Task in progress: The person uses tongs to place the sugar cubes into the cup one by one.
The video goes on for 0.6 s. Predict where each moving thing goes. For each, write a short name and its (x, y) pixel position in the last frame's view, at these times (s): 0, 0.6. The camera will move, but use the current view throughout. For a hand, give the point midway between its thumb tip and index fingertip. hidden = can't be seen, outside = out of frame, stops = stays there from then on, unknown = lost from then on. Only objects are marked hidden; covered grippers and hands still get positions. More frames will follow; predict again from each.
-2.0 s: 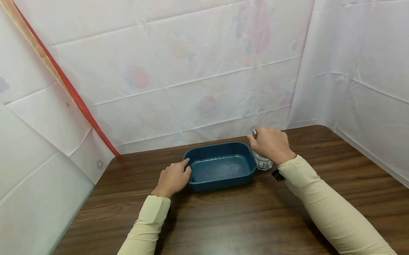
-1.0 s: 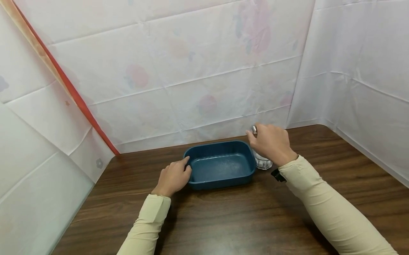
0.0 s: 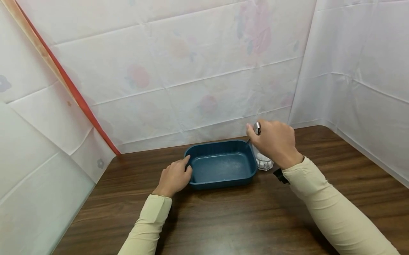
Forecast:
metal tongs: (253, 136) (242, 143)
right hand: (252, 133) (243, 139)

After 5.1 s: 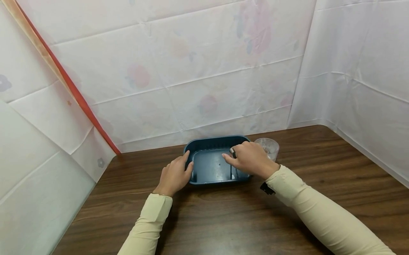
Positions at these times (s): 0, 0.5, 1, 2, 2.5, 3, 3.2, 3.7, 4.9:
metal tongs: (232, 164) (232, 163) (234, 161) (237, 159) (236, 156) (238, 152) (239, 152) (245, 144) (265, 131)
white sugar cube: hidden (234, 175) (236, 174) (241, 172) (239, 169) (238, 164) (238, 163) (242, 157) (261, 145)
right hand: (226, 160) (226, 160) (230, 157) (230, 155) (230, 152) (232, 149) (233, 148) (240, 140) (261, 125)

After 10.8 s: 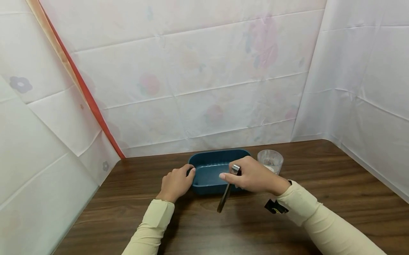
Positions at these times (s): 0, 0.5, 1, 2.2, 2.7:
metal tongs: (228, 188) (226, 195) (221, 201) (226, 213) (225, 213)
right hand: (223, 180) (222, 186) (217, 196) (237, 214) (235, 216)

